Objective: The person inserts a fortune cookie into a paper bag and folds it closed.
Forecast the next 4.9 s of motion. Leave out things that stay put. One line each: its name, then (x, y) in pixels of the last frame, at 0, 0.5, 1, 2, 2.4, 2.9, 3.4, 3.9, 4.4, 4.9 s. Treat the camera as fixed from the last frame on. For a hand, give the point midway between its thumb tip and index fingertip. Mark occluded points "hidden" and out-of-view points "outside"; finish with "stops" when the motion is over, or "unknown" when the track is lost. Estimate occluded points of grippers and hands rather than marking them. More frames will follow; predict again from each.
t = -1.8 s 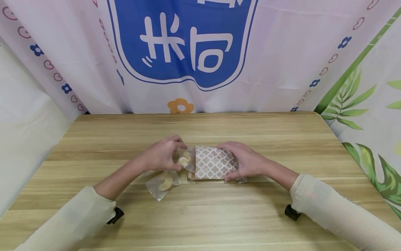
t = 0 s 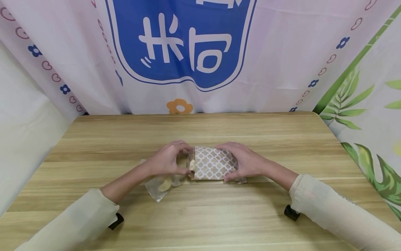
left hand: (186, 161) (186, 162) (187, 161) (190, 160) (189, 162) (187, 162) (179, 157) (167, 154) (159, 159) (157, 157)

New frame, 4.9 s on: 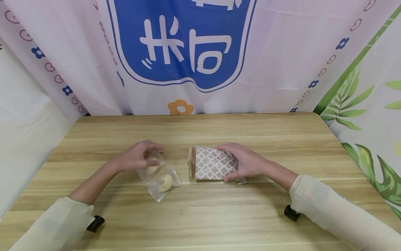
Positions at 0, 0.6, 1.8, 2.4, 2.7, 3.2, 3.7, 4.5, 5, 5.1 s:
fortune cookie in clear wrapper: (152, 167) (155, 163) (158, 156) (158, 158) (159, 157) (159, 157) (159, 157) (163, 153) (168, 152) (169, 152)
left hand: (158, 157) (155, 151) (147, 145) (153, 156) (151, 157) (153, 158) (153, 157) (156, 154) (160, 151) (161, 151)

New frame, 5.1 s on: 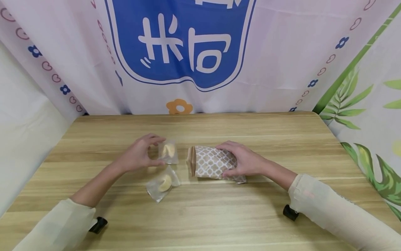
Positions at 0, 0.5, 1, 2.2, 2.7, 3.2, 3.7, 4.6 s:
fortune cookie in clear wrapper: (169, 151) (172, 151) (176, 153) (183, 155) (184, 158) (185, 158) (185, 155) (189, 158)
left hand: (160, 151) (163, 151) (167, 153) (175, 156) (176, 158) (178, 158) (179, 155) (186, 159)

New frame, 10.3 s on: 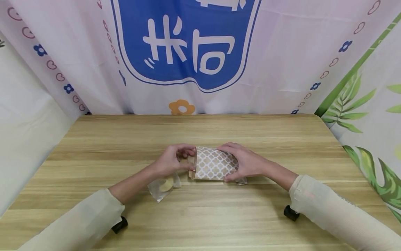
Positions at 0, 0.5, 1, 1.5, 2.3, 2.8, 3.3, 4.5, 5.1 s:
fortune cookie in clear wrapper: (165, 185) (165, 185) (165, 185) (165, 185) (165, 185) (165, 185) (165, 185) (169, 178) (170, 172)
left hand: (190, 159) (190, 161) (191, 162) (191, 161) (192, 161) (191, 159) (185, 161) (172, 164) (167, 158)

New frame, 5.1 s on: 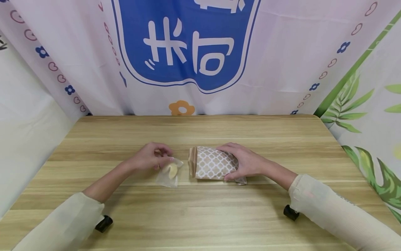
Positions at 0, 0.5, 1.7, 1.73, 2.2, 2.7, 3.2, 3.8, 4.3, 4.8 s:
fortune cookie in clear wrapper: (170, 172) (171, 171) (171, 171) (171, 171) (171, 167) (173, 165) (175, 164) (175, 164) (175, 163) (178, 160)
left hand: (168, 158) (166, 157) (166, 171) (166, 172) (165, 169) (165, 165) (168, 164) (170, 163) stops

